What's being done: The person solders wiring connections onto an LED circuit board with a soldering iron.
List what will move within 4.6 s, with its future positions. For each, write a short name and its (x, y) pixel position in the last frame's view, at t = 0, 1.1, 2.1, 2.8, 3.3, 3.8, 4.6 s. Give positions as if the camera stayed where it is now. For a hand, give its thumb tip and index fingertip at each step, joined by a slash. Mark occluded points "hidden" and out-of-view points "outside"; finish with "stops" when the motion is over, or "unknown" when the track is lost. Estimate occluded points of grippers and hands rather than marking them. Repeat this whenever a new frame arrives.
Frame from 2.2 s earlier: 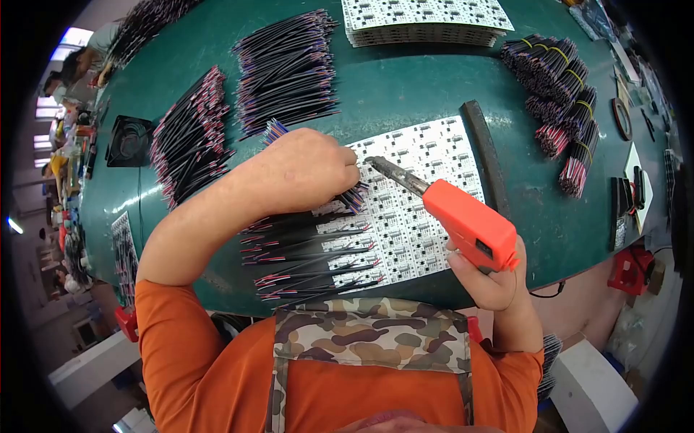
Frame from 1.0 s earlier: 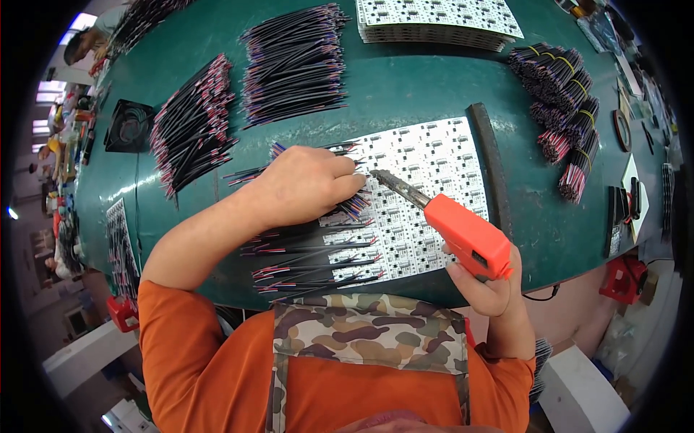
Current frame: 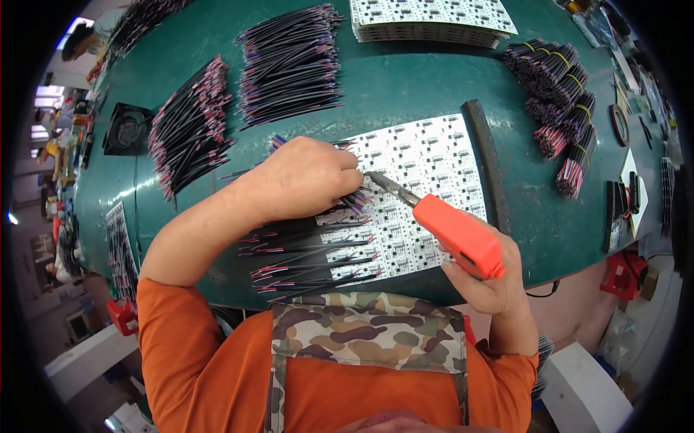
orange soldering gun: (451, 227) (450, 233) (462, 235) (449, 233) (467, 233) (473, 244) (455, 244)
bunch of black wires with blue-purple tips: (317, 173) (317, 176) (314, 177) (316, 181) (317, 180) (316, 191) (320, 196)
left hand: (332, 191)/(345, 180) (343, 190)/(341, 187) (331, 191)/(351, 178) (340, 193)/(346, 182) (337, 192)/(345, 183) (334, 199)/(349, 189) (347, 206)/(350, 198)
right hand: (448, 264)/(451, 220) (446, 270)/(452, 223) (455, 275)/(462, 231) (443, 268)/(452, 222) (456, 275)/(465, 231) (465, 279)/(468, 247) (449, 281)/(458, 236)

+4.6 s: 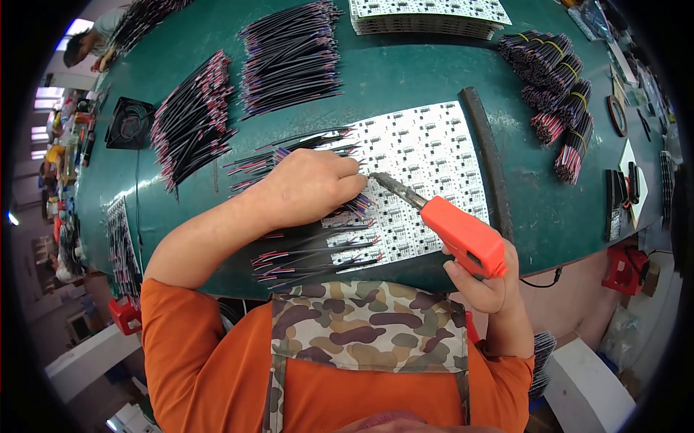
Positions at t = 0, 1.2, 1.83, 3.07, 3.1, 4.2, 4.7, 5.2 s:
orange soldering gun: (455, 227) (463, 230) (453, 237) (474, 230) (474, 230) (474, 248) (465, 246) (462, 248)
bunch of black wires with blue-purple tips: (320, 182) (321, 179) (324, 181) (262, 106) (263, 106) (323, 197) (324, 193) (326, 191)
left hand: (347, 191)/(350, 184) (344, 194)/(348, 187) (348, 192)/(347, 188) (280, 85)/(288, 86) (281, 85)/(290, 84) (344, 211)/(372, 195) (346, 209)/(366, 195) (353, 209)/(351, 202)
right hand: (450, 264)/(458, 219) (456, 274)/(458, 236) (450, 272)/(457, 227) (468, 267)/(468, 239) (468, 267)/(467, 239) (469, 280)/(469, 249) (457, 282)/(460, 247) (457, 283)/(462, 246)

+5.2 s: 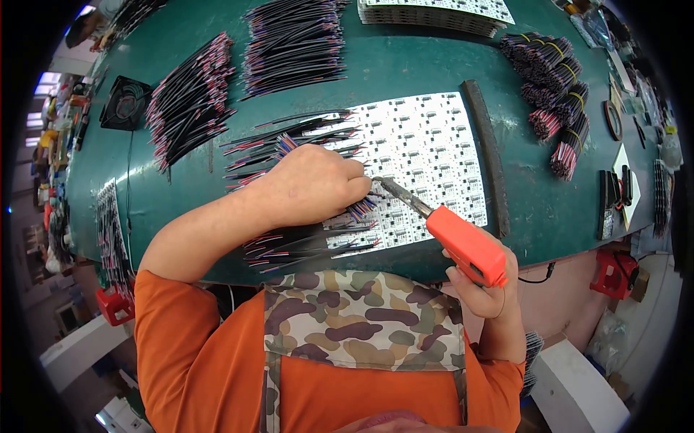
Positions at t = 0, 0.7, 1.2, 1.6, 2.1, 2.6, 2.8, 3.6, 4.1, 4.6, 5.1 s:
orange soldering gun: (459, 237) (468, 237) (459, 241) (453, 245) (473, 245) (472, 249) (474, 254) (460, 250) (453, 251) (463, 250) (456, 253)
bunch of black wires with blue-purple tips: (323, 175) (325, 173) (327, 174) (326, 176) (325, 178) (322, 184) (320, 190) (324, 188) stops
left hand: (350, 194)/(348, 188) (345, 195)/(349, 187) (349, 197)/(347, 188) (350, 197)/(354, 187) (346, 197)/(351, 186) (340, 186)/(358, 177) (345, 201)/(356, 193) (352, 204)/(351, 198) (350, 202)/(361, 192) stops
right hand: (453, 272)/(458, 235) (458, 279)/(462, 237) (452, 277)/(456, 239) (446, 277)/(458, 236) (457, 281)/(468, 242) (458, 286)/(470, 248) (460, 289)/(471, 250) (452, 283)/(457, 246) (449, 282)/(458, 242) (455, 286)/(462, 249) (448, 285)/(458, 247)

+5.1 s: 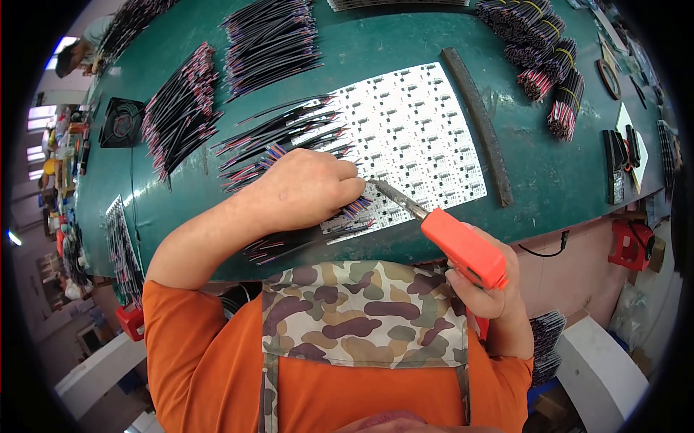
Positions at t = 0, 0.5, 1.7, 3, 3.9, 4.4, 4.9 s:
orange soldering gun: (457, 239) (460, 241) (473, 248) (462, 249) (466, 251) (456, 257) (466, 257)
bunch of black wires with blue-purple tips: (314, 180) (317, 180) (315, 192) stops
left hand: (337, 197)/(356, 183) (341, 198)/(351, 187) (333, 207)/(358, 187) (349, 206)/(348, 199) stops
right hand: (451, 273)/(457, 232) (453, 276)/(458, 234) (463, 282)/(474, 239) (458, 276)/(465, 236) (458, 281)/(466, 238) (452, 283)/(462, 242) (456, 287)/(467, 241)

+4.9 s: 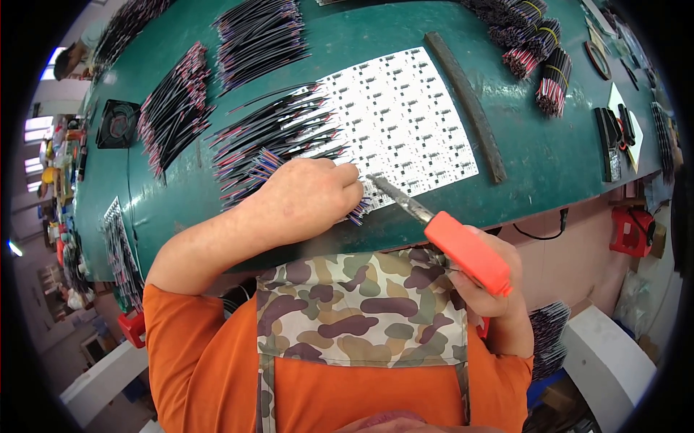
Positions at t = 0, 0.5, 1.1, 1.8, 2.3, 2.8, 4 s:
left hand: (343, 202)/(339, 196) (326, 191)/(346, 173) (340, 204)/(356, 188) (346, 211)/(355, 198) (347, 210)/(350, 201) stops

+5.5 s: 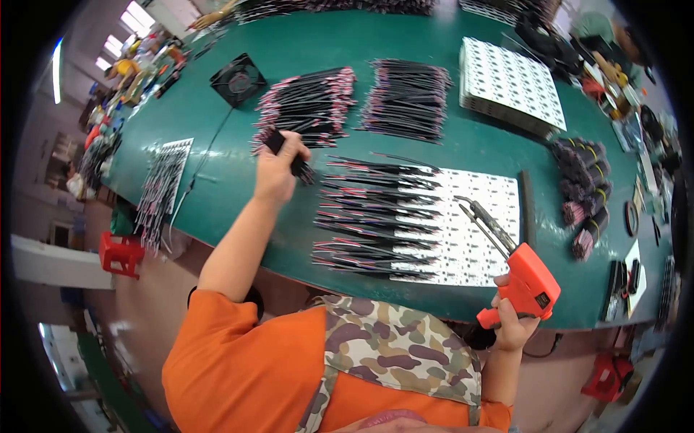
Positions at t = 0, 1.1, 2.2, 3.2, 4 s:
orange soldering gun: (526, 276) (553, 228) (547, 227) (544, 228) (542, 226)
left hand: (295, 135)/(298, 139) (412, 109)/(417, 74) (309, 86)/(317, 76) (306, 83)/(315, 74) (295, 84)/(298, 76)
right hand: (501, 304)/(516, 270) (533, 250)/(542, 221) (531, 250)/(540, 225) (526, 250)/(537, 225) (524, 248)/(535, 221)

